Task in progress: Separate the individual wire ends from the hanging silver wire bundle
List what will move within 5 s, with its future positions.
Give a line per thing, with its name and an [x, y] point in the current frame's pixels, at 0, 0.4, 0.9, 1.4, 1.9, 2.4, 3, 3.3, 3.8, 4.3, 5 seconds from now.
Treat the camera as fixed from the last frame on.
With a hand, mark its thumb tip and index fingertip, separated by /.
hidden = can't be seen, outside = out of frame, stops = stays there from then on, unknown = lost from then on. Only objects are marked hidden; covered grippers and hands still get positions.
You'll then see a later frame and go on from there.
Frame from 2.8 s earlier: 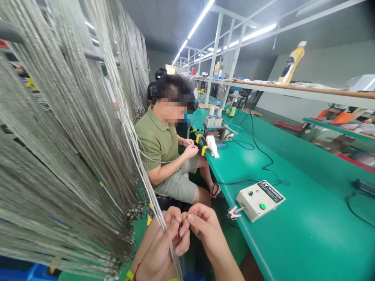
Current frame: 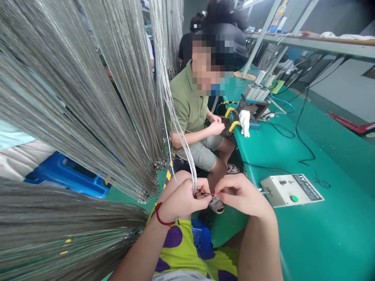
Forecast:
bunch of silver cables: [193, 176] [188, 176] [190, 178] [187, 178] [184, 175] [188, 176] [192, 177] [193, 181] [197, 179] [197, 180] [201, 178]
silver cable with stripped wire ends: [211, 194] [211, 175] [209, 177] [209, 186] [206, 183] [209, 182] [215, 177] [214, 178] [214, 182] [220, 179] [222, 182]
left hand: [212, 199]/[207, 201] [211, 178]/[206, 184] [209, 177]/[204, 184] [212, 187]/[203, 189] [206, 171]/[205, 181] [207, 171]/[205, 177] [212, 179]/[209, 181] [214, 181]/[210, 181] [216, 181]/[211, 181] [220, 179]/[217, 178] [219, 179]/[216, 184]
right hand: [218, 195]/[215, 200] [216, 181]/[213, 181] [215, 178]/[216, 182] [214, 182]/[216, 184] [208, 184]/[206, 184] [212, 186]/[212, 188] [224, 174]/[226, 178] [224, 178]/[219, 176] [215, 184]/[214, 187] [218, 185]/[214, 191] [227, 184]/[224, 194]

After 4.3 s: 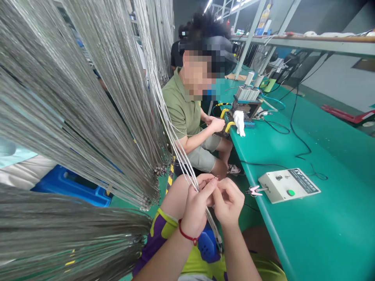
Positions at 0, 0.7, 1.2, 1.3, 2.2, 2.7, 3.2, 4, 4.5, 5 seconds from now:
bunch of silver cables: [195, 183] [198, 180] [199, 185] [202, 190] [196, 185] [200, 184] [200, 182] [201, 184] [203, 187] [195, 184]
silver cable with stripped wire ends: [216, 180] [219, 183] [220, 194] [223, 197] [217, 184] [217, 183] [215, 182] [218, 182] [220, 186] [212, 176]
left hand: [216, 179]/[214, 179] [215, 180]/[214, 185] [218, 185]/[216, 190] [221, 188]/[218, 194] [215, 183]/[211, 187] [218, 184]/[219, 192] [217, 181]/[216, 189] [218, 177]/[217, 188] [219, 182]/[219, 195] [210, 177]/[212, 184]
right hand: [215, 186]/[212, 192] [223, 184]/[221, 194] [227, 188]/[225, 195] [229, 193]/[229, 197] [217, 189]/[216, 189] [218, 185]/[217, 186] [215, 187]/[216, 185] [219, 177]/[219, 182] [223, 178]/[224, 182] [219, 174]/[219, 172]

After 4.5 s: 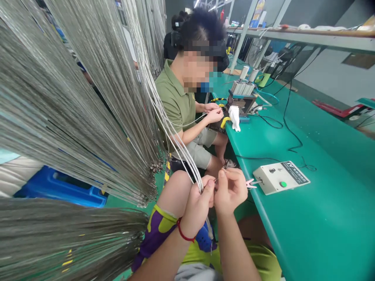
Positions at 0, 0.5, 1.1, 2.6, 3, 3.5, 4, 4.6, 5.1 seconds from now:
bunch of silver cables: [199, 184] [190, 182] [195, 186] [191, 180] [194, 186] [191, 186] [195, 189] [200, 192] [191, 189]
silver cable with stripped wire ends: [216, 183] [208, 173] [209, 178] [209, 179] [213, 185] [211, 181] [211, 176] [218, 183] [211, 181]
left hand: [214, 179]/[215, 192] [205, 174]/[208, 182] [208, 180]/[213, 188] [208, 177]/[205, 188] [212, 183]/[211, 194] [205, 181]/[208, 189] [209, 182]/[213, 176] [216, 187]/[222, 186] [210, 183]/[211, 192]
right hand: [219, 175]/[219, 178] [215, 171]/[214, 169] [212, 178]/[211, 179] [209, 181]/[211, 184] [217, 182]/[220, 187] [235, 159]/[235, 168] [212, 180]/[210, 177] [221, 182]/[221, 188] [268, 166]/[265, 175]

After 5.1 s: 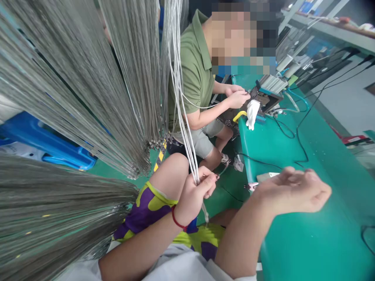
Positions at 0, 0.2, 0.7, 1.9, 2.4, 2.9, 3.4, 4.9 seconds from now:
bunch of silver cables: [196, 176] [199, 172] [202, 171] [193, 171] [201, 180] [207, 184] [204, 170] [207, 185]
silver cable with stripped wire ends: [221, 174] [222, 171] [221, 172] [220, 168] [224, 174] [237, 181] [226, 175] [235, 179]
left hand: [219, 176]/[218, 185] [218, 170]/[216, 179] [221, 171]/[217, 177] [215, 168]/[216, 174] [221, 176]/[227, 175] [232, 183]/[232, 188] [225, 174]/[221, 181] [231, 182]/[234, 186]
right hand: [292, 174]/[287, 183] [235, 170]/[234, 169] [222, 170]/[224, 176] [230, 163]/[230, 164] [225, 172]/[228, 180] [246, 173]/[250, 184] [234, 178]/[231, 169] [239, 178]/[235, 181]

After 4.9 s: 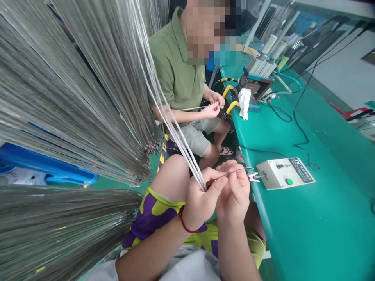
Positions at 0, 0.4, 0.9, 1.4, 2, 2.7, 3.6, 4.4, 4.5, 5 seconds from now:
bunch of silver cables: [202, 183] [200, 180] [191, 169] [194, 174] [190, 174] [185, 171] [181, 162] [186, 173] [183, 177] [197, 173]
silver cable with stripped wire ends: [229, 173] [229, 174] [217, 171] [224, 175] [213, 164] [212, 171] [226, 167] [233, 169] [231, 169] [219, 170]
left hand: [225, 177]/[230, 180] [226, 176]/[224, 185] [216, 168]/[210, 178] [221, 174]/[213, 184] [212, 167]/[213, 174] [209, 170]/[205, 179] [195, 160]/[203, 153] [182, 161]/[201, 151] [182, 163]/[201, 152] [218, 175]/[224, 166]
right hand: [232, 172]/[229, 176] [242, 160]/[239, 164] [219, 173]/[216, 169] [237, 160]/[234, 168] [215, 163]/[214, 163] [219, 166]/[216, 166] [243, 156]/[236, 165] [256, 162]/[243, 169] [250, 164]/[237, 173] [226, 165]/[216, 178]

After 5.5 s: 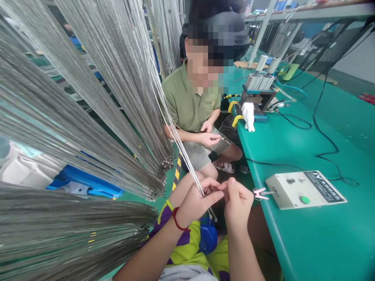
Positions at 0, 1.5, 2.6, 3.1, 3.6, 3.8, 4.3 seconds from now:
bunch of silver cables: [199, 187] [186, 183] stops
silver cable with stripped wire ends: [224, 190] [211, 180] stops
left hand: [224, 193]/[223, 191] [208, 182]/[207, 187] [208, 183]/[206, 189] stops
right hand: [230, 180]/[220, 186] [227, 176]/[215, 191] [223, 174]/[214, 190] [222, 176]/[216, 177] [222, 178]/[216, 181] stops

